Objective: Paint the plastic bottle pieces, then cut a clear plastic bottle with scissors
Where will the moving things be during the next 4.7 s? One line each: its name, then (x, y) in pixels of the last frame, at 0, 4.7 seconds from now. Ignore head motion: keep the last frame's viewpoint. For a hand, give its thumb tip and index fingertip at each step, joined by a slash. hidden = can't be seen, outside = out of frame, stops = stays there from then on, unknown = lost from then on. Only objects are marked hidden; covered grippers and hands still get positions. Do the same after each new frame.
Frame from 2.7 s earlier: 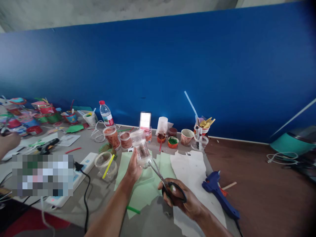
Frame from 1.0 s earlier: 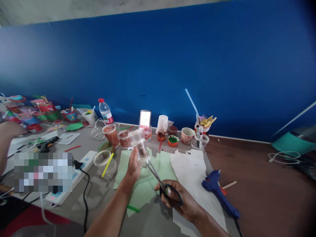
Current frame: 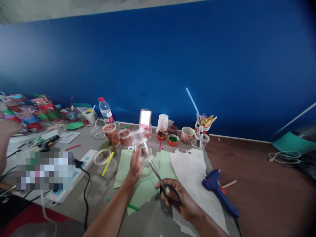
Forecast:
clear cut plastic bottle: (141, 147) (155, 154)
black-handled scissors: (162, 183) (170, 174)
left hand: (140, 147)/(141, 148) (152, 155)/(156, 159)
right hand: (167, 190)/(157, 189) (171, 178)/(163, 177)

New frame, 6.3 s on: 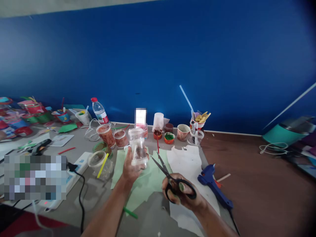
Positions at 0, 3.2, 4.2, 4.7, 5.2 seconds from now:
clear cut plastic bottle: (138, 147) (139, 148) (139, 148) (146, 153) (154, 160)
black-handled scissors: (170, 178) (163, 181) (178, 162) (175, 161) (176, 160)
left hand: (132, 146)/(143, 148) (132, 149)/(137, 146) (133, 147)/(137, 146) unknown
right hand: (180, 186)/(163, 189) (165, 189)/(155, 188) (176, 167)/(182, 157) (177, 166)/(177, 157) (172, 171)/(167, 163)

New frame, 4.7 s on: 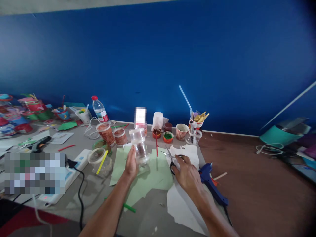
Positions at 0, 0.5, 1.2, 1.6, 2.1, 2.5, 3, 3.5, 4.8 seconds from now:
clear cut plastic bottle: (144, 152) (152, 158) (167, 169) (168, 169) (168, 168) (169, 168) (181, 155) (178, 155) (182, 154)
right hand: (175, 165)/(175, 156) (170, 168)/(165, 161) (168, 182)/(161, 163) (167, 181)/(161, 161) (168, 177)/(164, 162) (168, 178)/(165, 164) (180, 160)/(175, 151) (177, 160)/(174, 151) (180, 158)/(177, 149)

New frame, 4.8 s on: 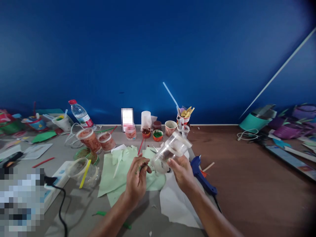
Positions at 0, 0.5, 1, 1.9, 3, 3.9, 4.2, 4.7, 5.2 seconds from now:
clear cut plastic bottle: (170, 153) (172, 152) (168, 154) (171, 157) (169, 153) (165, 158) (169, 157) (169, 162) (183, 160)
left hand: (145, 166)/(150, 164) (145, 166)/(150, 162) (148, 166)/(151, 167) (142, 161)/(145, 164) (152, 167)/(150, 164) (143, 165)/(146, 169) (148, 168)/(151, 172) (144, 164)/(145, 170) (111, 152)/(118, 153)
right hand: (168, 158)/(165, 148) (167, 158)/(168, 146) (162, 161)/(164, 151) (163, 163)/(161, 160) (169, 161)/(168, 144) (168, 164)/(164, 148) (157, 173)/(155, 162) (168, 171)/(159, 157) (193, 167)/(168, 154)

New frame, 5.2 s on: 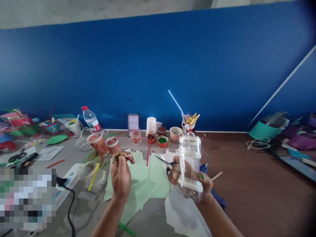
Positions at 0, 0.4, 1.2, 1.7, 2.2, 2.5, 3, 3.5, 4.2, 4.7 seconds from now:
clear cut plastic bottle: (190, 167) (187, 167) (182, 167) (179, 167) (180, 167) (180, 169) (180, 171) (178, 166) (181, 168) (184, 163)
left hand: (121, 155)/(127, 157) (116, 146)/(117, 149) (124, 119)/(126, 119) (124, 129)/(131, 121) (126, 123)/(130, 120) (129, 119)/(131, 118) (123, 125)/(128, 121) (126, 124)/(126, 118) (148, 170)/(156, 166) (161, 174)/(167, 172)
right hand: (200, 175)/(175, 160) (197, 176)/(174, 160) (192, 178)/(170, 162) (188, 177)/(168, 162) (189, 177)/(169, 161) (189, 180)/(169, 163) (188, 180)/(169, 165) (185, 176)/(169, 161) (190, 179)/(170, 162) (190, 172)/(173, 158)

